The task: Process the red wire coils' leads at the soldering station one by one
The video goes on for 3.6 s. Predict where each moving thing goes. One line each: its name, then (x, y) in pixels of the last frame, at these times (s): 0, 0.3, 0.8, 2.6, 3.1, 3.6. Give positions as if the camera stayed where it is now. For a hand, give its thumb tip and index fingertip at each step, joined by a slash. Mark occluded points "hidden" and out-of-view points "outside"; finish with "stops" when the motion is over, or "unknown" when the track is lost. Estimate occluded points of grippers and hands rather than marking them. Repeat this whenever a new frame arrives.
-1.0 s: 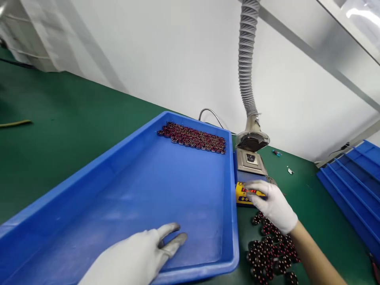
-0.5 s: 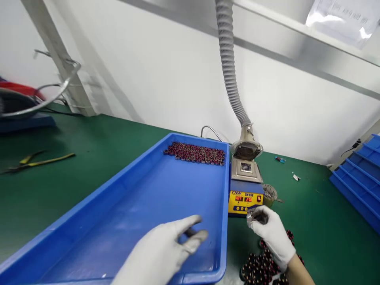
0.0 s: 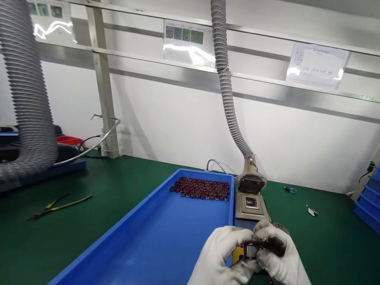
red wire coil on black base: (251, 251) (246, 248) (235, 246) (234, 249) (243, 234) (242, 242)
left hand: (248, 261)/(254, 239) (247, 254)/(248, 239) (215, 241)/(227, 234) (207, 232)/(204, 233) (218, 243)/(218, 242) (218, 236)/(215, 217)
right hand: (258, 255)/(255, 248) (262, 236)/(254, 227) (241, 244)/(239, 232) (240, 245)/(235, 242) (238, 241)/(250, 238) (233, 248)/(241, 262)

